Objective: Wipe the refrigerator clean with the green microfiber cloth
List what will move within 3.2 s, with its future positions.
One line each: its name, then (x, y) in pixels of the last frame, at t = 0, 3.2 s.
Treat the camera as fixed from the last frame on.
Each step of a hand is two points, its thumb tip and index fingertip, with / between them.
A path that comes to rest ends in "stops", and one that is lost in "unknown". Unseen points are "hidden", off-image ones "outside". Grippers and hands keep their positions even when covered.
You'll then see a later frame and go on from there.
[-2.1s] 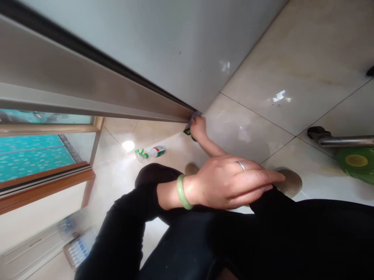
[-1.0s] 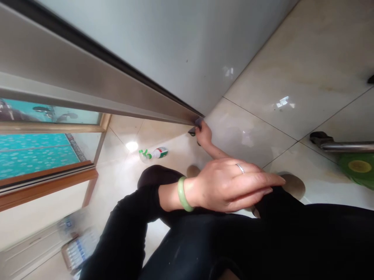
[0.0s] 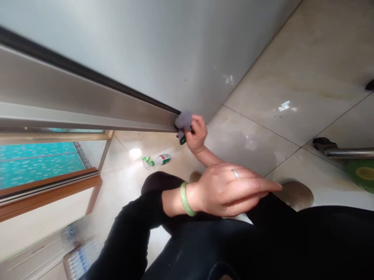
green and gray microfiber cloth: (184, 124) (202, 119)
left hand: (262, 196)/(281, 187) (271, 190)/(285, 185)
right hand: (186, 122)/(182, 124) (198, 121)/(193, 114)

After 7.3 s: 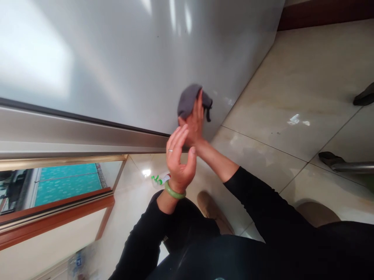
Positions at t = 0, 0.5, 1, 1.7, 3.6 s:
green and gray microfiber cloth: (193, 103) (183, 114) (182, 111) (175, 36) (219, 121)
left hand: (193, 148)/(192, 131) (191, 150)/(188, 132) (201, 150)/(191, 126) (198, 156)/(189, 134) (204, 143)/(194, 124)
right hand: (181, 113)/(185, 98) (168, 124)/(170, 108) (166, 121)/(163, 109) (153, 79)/(151, 49) (196, 118)/(211, 117)

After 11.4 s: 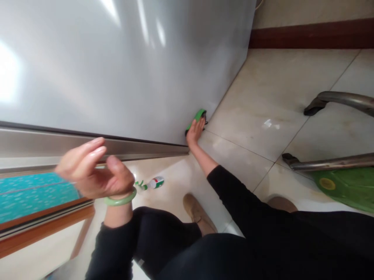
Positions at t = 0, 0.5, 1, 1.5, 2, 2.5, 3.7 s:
green and gray microfiber cloth: (198, 121) (196, 119) (201, 109) (207, 107) (178, 135) (159, 127) (194, 142)
left hand: (116, 159)/(104, 150) (135, 150)/(133, 143) (128, 153)/(127, 149) (128, 152)/(126, 149) (133, 151)/(129, 150) (133, 153)/(130, 148) (131, 154)/(130, 147)
right hand: (193, 121)/(194, 118) (192, 122)/(194, 117) (197, 113)/(198, 108) (205, 107)/(206, 104) (176, 140)/(175, 132) (149, 139)/(148, 132) (195, 139)/(195, 137)

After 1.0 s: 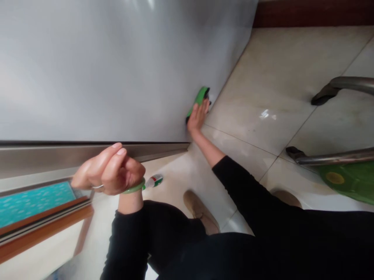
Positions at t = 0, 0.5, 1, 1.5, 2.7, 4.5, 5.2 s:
green and gray microfiber cloth: (200, 101) (206, 99) (176, 132) (153, 125) (192, 138) (197, 131) (193, 136)
right hand: (195, 106)/(196, 100) (204, 99)/(205, 96) (173, 138)/(172, 128) (143, 140)/(141, 130) (193, 134)/(192, 132) (197, 132)/(197, 127) (189, 137)/(190, 132)

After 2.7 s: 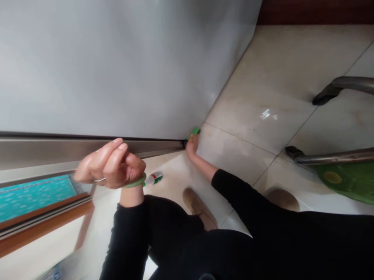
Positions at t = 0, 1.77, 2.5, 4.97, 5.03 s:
green and gray microfiber cloth: (192, 135) (198, 129) (194, 133) (187, 151) (187, 157)
left hand: (121, 155)/(119, 147) (114, 152)/(116, 146) (119, 153)/(121, 144) (131, 149)/(127, 141) (134, 148)/(129, 140)
right hand: (194, 132)/(193, 129) (198, 129)/(197, 124) (190, 134)/(191, 130) (182, 147)/(186, 147) (180, 153)/(185, 154)

